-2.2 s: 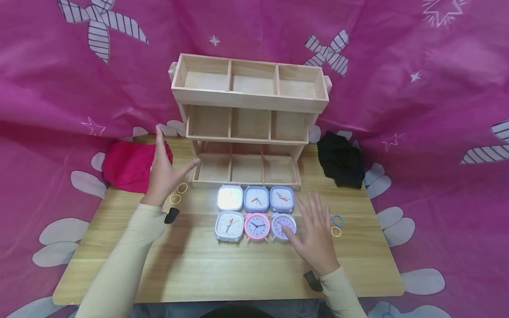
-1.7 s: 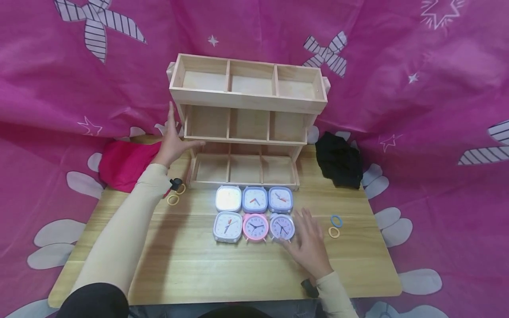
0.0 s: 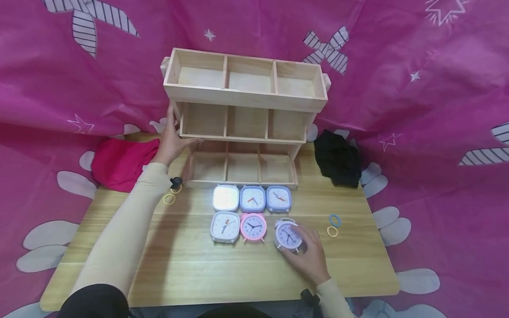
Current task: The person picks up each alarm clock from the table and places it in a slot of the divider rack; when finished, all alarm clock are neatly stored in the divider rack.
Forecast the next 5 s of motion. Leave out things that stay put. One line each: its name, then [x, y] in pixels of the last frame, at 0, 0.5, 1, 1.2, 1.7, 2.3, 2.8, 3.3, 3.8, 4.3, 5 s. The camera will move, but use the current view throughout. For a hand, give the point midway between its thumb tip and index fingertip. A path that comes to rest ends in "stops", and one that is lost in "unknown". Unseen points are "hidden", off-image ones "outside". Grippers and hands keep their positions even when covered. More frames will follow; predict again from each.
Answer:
round lavender alarm clock: [288, 235] [291, 191] [278, 169] [275, 171] stops
round pink alarm clock: [253, 227] [253, 227] [253, 227] [253, 227] [253, 227] [253, 227] [253, 227] [253, 227] [253, 227] [253, 228] [265, 227]
right hand: [280, 240] [285, 198] [272, 172] [269, 173] [266, 176] [270, 183] [261, 229] [252, 240] [246, 238] [245, 234] [258, 236]

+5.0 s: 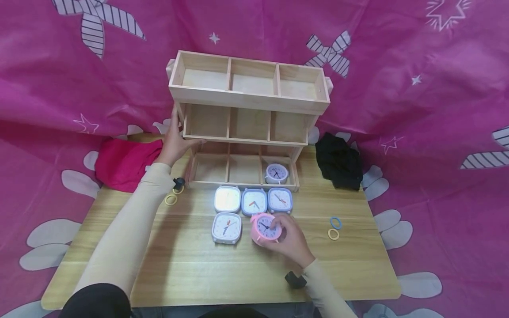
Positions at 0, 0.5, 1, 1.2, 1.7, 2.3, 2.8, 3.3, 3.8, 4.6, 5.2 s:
round pink alarm clock: [266, 228] [259, 174] [246, 168] [245, 169] stops
square white alarm clock: [227, 227] [227, 227] [227, 227] [227, 227] [227, 227] [227, 227] [227, 227] [227, 227] [226, 228] [223, 232] [216, 222]
right hand: [260, 236] [253, 181] [240, 171] [238, 173] [235, 180] [236, 177] [239, 199] [229, 233] [223, 234] [220, 236] [213, 229]

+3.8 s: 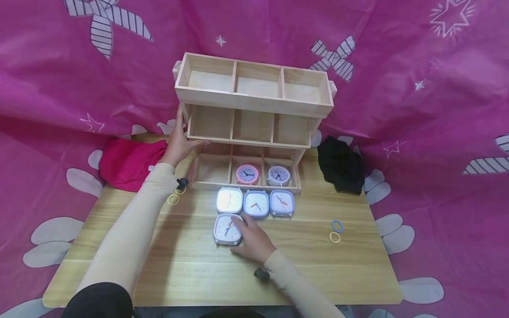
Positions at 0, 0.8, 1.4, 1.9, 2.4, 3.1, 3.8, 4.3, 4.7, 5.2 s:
square white alarm clock: [228, 229] [225, 232] [219, 223] [217, 173] [210, 168] [211, 171] stops
right hand: [225, 234] [222, 236] [215, 230] [213, 181] [205, 174] [206, 178] [242, 191] [273, 205] [277, 213] [277, 209]

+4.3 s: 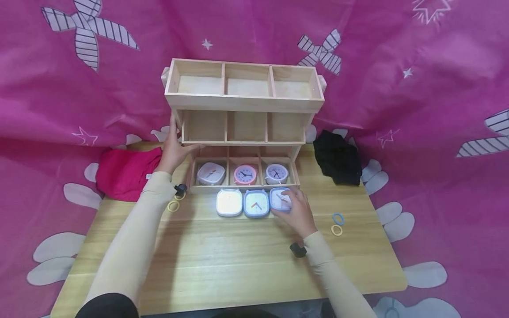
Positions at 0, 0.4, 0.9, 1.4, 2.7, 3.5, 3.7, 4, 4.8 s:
square blue alarm clock: [281, 200] [281, 201] [282, 200] [282, 203] [287, 185] [284, 125] stops
right hand: [272, 204] [277, 212] [277, 208] [277, 208] [283, 187] [280, 122] [279, 122] [277, 126] [263, 175]

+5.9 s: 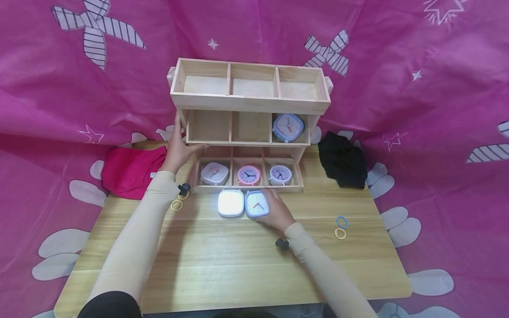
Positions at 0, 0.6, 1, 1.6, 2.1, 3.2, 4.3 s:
square blue alarm clock: [258, 204] [259, 213] [260, 218] [259, 159] [252, 127] stops
right hand: [253, 205] [255, 213] [254, 219] [255, 160] [247, 126] [242, 124] [230, 205]

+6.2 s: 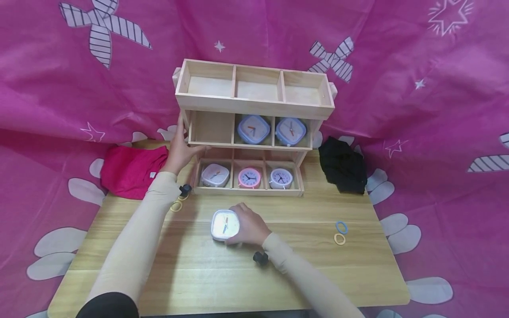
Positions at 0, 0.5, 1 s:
square white alarm clock: [225, 225] [220, 157] [210, 128]
right hand: [221, 227] [217, 159] [207, 130]

